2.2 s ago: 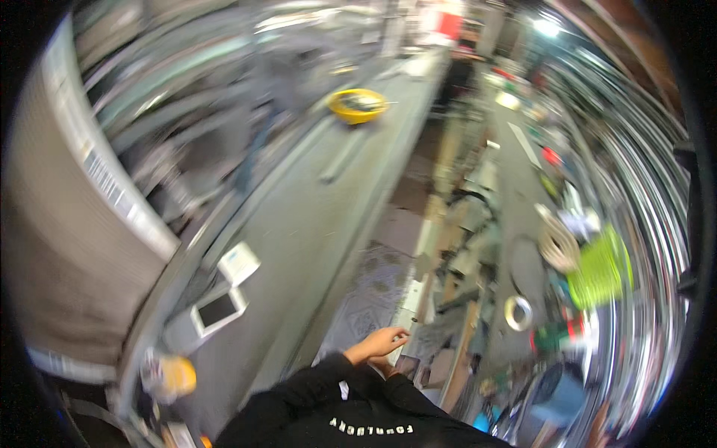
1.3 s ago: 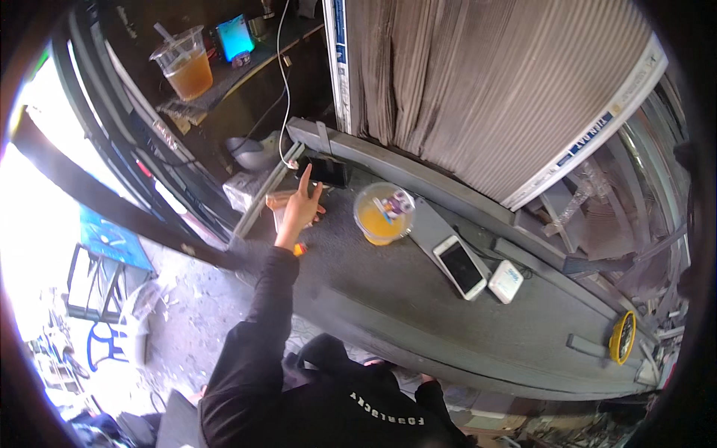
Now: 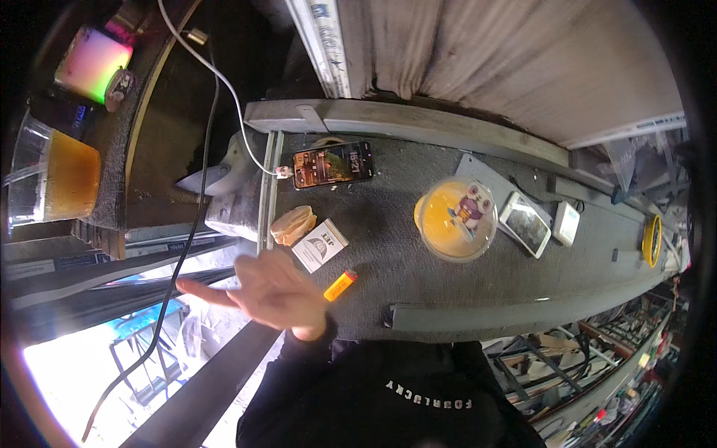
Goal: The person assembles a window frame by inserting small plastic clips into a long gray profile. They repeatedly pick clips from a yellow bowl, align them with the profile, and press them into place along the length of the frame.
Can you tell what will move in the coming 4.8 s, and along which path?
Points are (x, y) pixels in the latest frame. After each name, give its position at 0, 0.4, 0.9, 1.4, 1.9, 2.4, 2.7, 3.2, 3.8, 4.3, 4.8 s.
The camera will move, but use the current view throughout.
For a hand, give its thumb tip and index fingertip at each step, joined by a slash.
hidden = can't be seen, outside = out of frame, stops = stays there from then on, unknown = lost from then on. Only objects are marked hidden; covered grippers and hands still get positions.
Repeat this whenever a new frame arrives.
left hand: (226, 301)/(172, 274) outside (534, 363)/(550, 346) (523, 347)/(525, 333) (588, 359)/(588, 355) (630, 301)/(639, 291) (627, 284)/(632, 275) (631, 283)/(634, 275) (648, 287)/(652, 280) (615, 308)/(609, 304) (589, 326)/(584, 320)
right hand: (438, 314)/(434, 320) (432, 302)/(430, 306) (475, 326)/(472, 327) (501, 318)/(495, 321) (558, 312)/(555, 312) (591, 305)/(587, 306) (584, 287)/(581, 287) (596, 294)/(593, 296) (584, 319)/(580, 321) (590, 312)/(585, 317) (599, 302)/(597, 310)

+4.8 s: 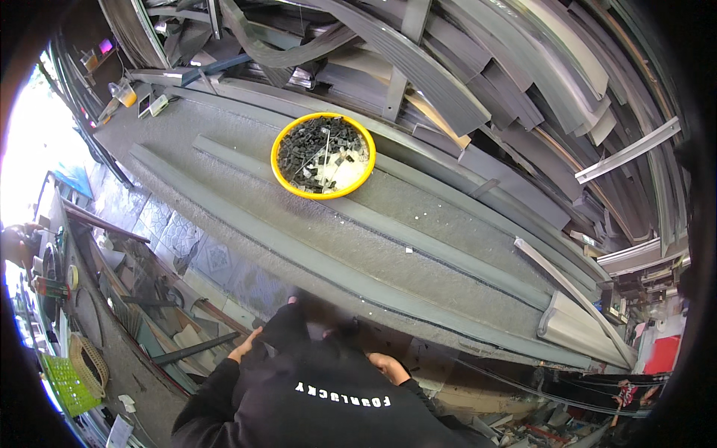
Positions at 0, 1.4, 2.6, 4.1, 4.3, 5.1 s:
left hand: (261, 331)/(268, 325) (85, 270)/(69, 266) (152, 138)/(151, 133) (309, 369)/(339, 324) (292, 399)/(335, 381) (324, 243)/(344, 233)
right hand: (366, 354)/(364, 367) (342, 313)/(343, 323) (311, 334)/(310, 342) outside outside (338, 317)/(305, 312)

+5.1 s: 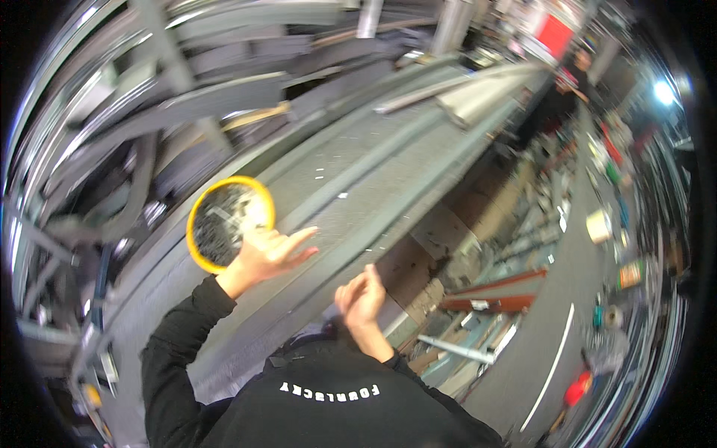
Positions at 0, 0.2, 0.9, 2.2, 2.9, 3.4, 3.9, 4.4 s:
long gray profile: (342, 255) (342, 255) (342, 255) (342, 255) (342, 255) (341, 257) (308, 282) (297, 282)
thin metal needle: hidden hidden hidden (232, 238) (282, 245) (334, 252) (304, 310) (286, 301)
left hand: (307, 253)/(307, 230) (243, 298)/(230, 319) (274, 320)/(272, 337) (335, 326)/(344, 318) (294, 336)/(299, 330) (297, 303)/(281, 288) (269, 324)/(249, 316) (262, 313)/(250, 316)
right hand: (375, 270)/(361, 295) (280, 286)/(304, 318) (313, 298)/(342, 302) (246, 241)/(239, 242) (320, 225)/(318, 220) (357, 261)/(358, 255) (330, 308)/(331, 305) (318, 302)/(317, 299)

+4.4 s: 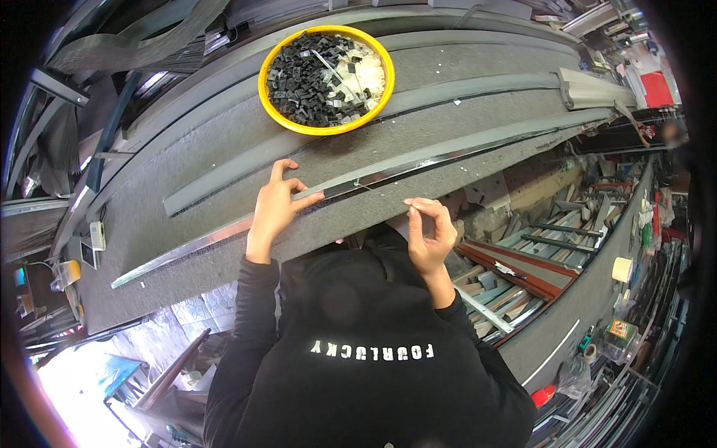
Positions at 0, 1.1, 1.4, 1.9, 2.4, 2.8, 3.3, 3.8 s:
long gray profile: (375, 172) (416, 164) (395, 177) (387, 172) stops
thin metal needle: (387, 196) (366, 204) (331, 192) (282, 176) stops
thin gray string: hidden hidden hidden hidden (571, 158) (552, 166) (531, 195) (504, 245)
left hand: (320, 197)/(300, 196) (309, 202)/(292, 194) (278, 223)/(264, 209) (255, 225)/(239, 210) (253, 200)/(247, 195) (318, 193)/(317, 193) (444, 205)/(448, 196) (376, 250)/(376, 269)
right hand: (411, 208)/(415, 205) (361, 238)/(366, 232) (337, 249)/(331, 238) (309, 228)/(305, 219) (563, 161)/(559, 166) (557, 166)/(555, 167) (532, 198)/(535, 200) (630, 239)/(626, 238)

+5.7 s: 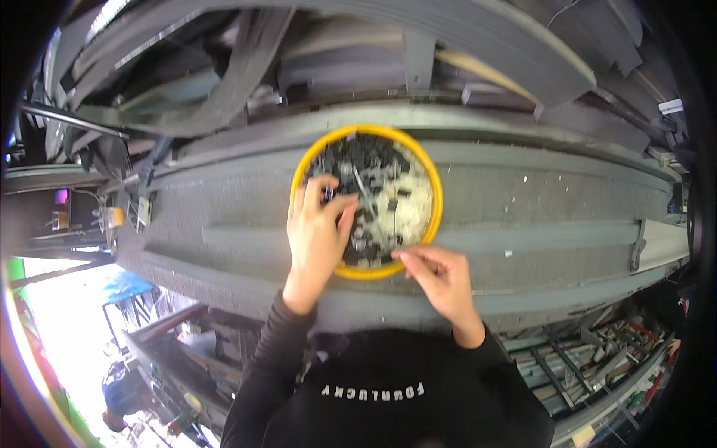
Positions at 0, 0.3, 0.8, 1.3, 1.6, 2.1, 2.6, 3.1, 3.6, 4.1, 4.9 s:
thin gray string: (394, 254) (401, 262) (363, 294) (339, 326) (328, 321) (321, 307) (323, 308) (322, 308) (320, 307) (301, 304) (307, 300)
small black plastic clip: (328, 194) (359, 219) (352, 285) (326, 338) (306, 353) (333, 321) (329, 320) (328, 320) (326, 320) stops
left hand: (352, 208)/(352, 197) (359, 220)/(359, 212) (340, 271)/(365, 268) (328, 313)/(352, 308) (328, 325)/(329, 321) (311, 308)/(309, 304) (318, 313)/(318, 306) (316, 314)/(317, 305) (313, 312)/(316, 303) (282, 302)/(282, 295) (293, 296)/(285, 282)
right hand: (403, 257)/(395, 251) (410, 264)/(406, 265) (366, 305)/(364, 302) (338, 337)/(339, 333) (329, 337)/(323, 320) (326, 313)/(328, 312) (325, 315)/(328, 311) (325, 314)/(329, 312) (323, 316)/(326, 314) (320, 313)/(325, 308) (318, 311)/(324, 307)

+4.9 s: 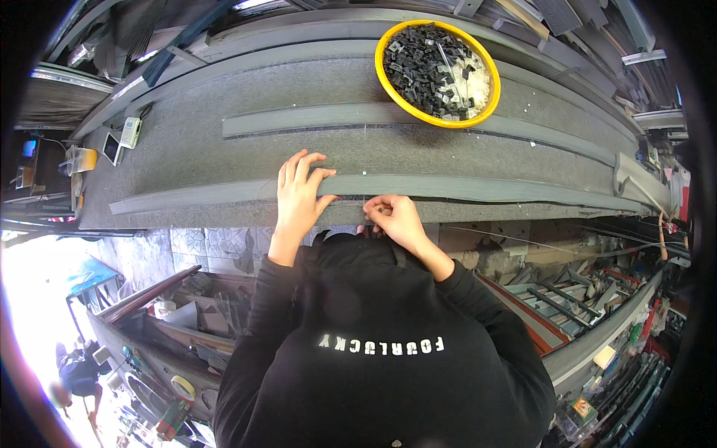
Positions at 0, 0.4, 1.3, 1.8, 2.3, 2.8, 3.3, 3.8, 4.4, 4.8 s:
thin metal needle: (364, 143) (361, 142) (619, 127) (469, 86) stops
thin gray string: (350, 202) (410, 216) (341, 144) (338, 162) (414, 161) (417, 169) (405, 171) (400, 123) stops
left hand: (335, 196)/(330, 174) (339, 197)/(330, 175) (297, 133)/(303, 134) (199, 128)/(214, 119) (414, 151)/(405, 152) (394, 121)/(393, 103) (400, 124)/(403, 111) (403, 112)/(414, 119) (396, 111)/(413, 116) (401, 118)/(405, 117)
right hand: (367, 210)/(369, 208) (354, 152)/(354, 161) (609, 108)/(598, 95) (476, 87)/(475, 80) (442, 78)/(440, 68) (438, 75)/(441, 67) (442, 71)/(446, 63) (420, 122)/(427, 107) (426, 115)/(417, 108) (404, 130)/(389, 118)

